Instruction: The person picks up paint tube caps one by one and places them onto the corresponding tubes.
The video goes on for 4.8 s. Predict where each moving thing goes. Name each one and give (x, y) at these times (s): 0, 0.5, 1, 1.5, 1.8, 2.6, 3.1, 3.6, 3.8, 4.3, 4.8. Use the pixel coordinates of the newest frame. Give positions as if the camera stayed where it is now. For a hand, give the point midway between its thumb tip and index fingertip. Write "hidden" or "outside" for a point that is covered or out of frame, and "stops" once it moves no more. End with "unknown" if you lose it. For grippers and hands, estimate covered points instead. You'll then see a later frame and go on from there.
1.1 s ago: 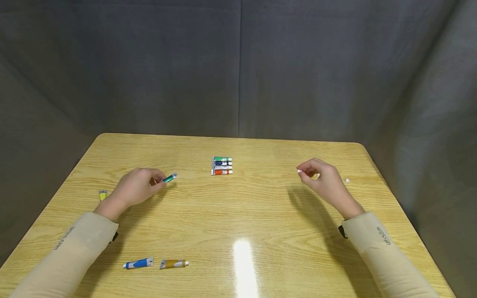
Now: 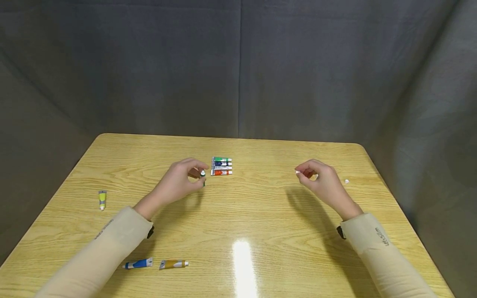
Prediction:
dark green paint tube: (203, 178) (222, 178) (230, 183) (235, 190) (238, 192) stops
small white cap: (297, 172) (291, 172) (271, 178) (258, 186) (254, 192) stops
left hand: (209, 174) (225, 180) (238, 183) (243, 190) (245, 193) stops
right hand: (294, 172) (288, 172) (270, 178) (257, 185) (254, 191) stops

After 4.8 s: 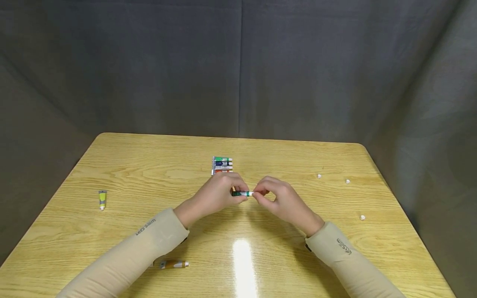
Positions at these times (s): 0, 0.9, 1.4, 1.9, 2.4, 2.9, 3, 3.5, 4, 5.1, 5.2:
dark green paint tube: (240, 194) (240, 194) (240, 192) (240, 188) (235, 186) (229, 176) stops
small white cap: (251, 194) (251, 194) (251, 193) (251, 189) (245, 185) (237, 177) (235, 176) (232, 175) stops
left hand: (248, 194) (247, 194) (248, 192) (248, 189) (242, 187) (235, 179) stops
right hand: (253, 193) (253, 194) (252, 192) (252, 190) (263, 180) (288, 177) (293, 177) (315, 181) (333, 191) (351, 213) (351, 213)

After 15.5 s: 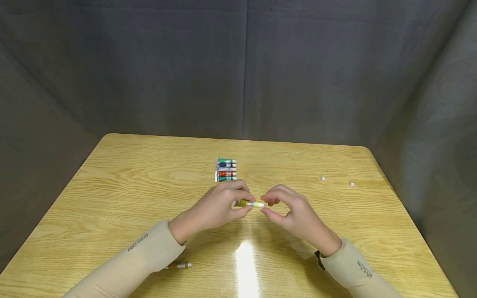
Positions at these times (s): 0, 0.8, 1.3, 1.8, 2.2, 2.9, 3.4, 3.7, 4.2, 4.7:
yellow paint tube: (247, 204) (246, 203) (245, 203) (244, 202) (244, 201) (248, 196) (232, 183) (227, 182) (229, 186) (230, 185)
small white cap: (262, 204) (260, 203) (260, 203) (258, 202) (258, 201) (257, 196) (243, 183) (237, 181) stops
left hand: (253, 203) (252, 202) (252, 202) (251, 201) (250, 199) (249, 195) (237, 184) (233, 181) stops
right hand: (262, 203) (261, 203) (259, 203) (258, 200) (258, 200) (256, 197) (263, 189) (273, 186) (298, 177) (314, 174)

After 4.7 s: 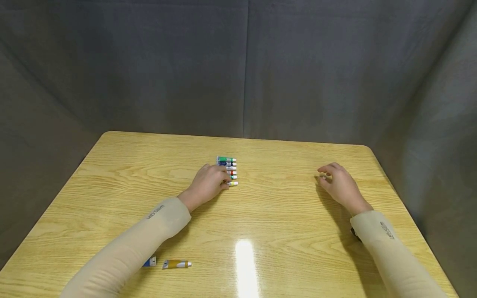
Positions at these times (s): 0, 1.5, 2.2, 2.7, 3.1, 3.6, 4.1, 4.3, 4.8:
ochre paint tube: (177, 264) (177, 264) (177, 264) (177, 264) (181, 261) (186, 251) (198, 235) (206, 229) (223, 214)
small white cap: (324, 177) hidden hidden (305, 195) (305, 198) (303, 199) (301, 201) (298, 202) (289, 201)
left hand: (232, 184) (225, 183) (202, 224) (191, 257) (189, 257) (194, 248) (208, 233) (214, 227) (230, 213)
right hand: (315, 174) (311, 177) (305, 187) (300, 193) (300, 196) (299, 197) (296, 199) (293, 200) (286, 200)

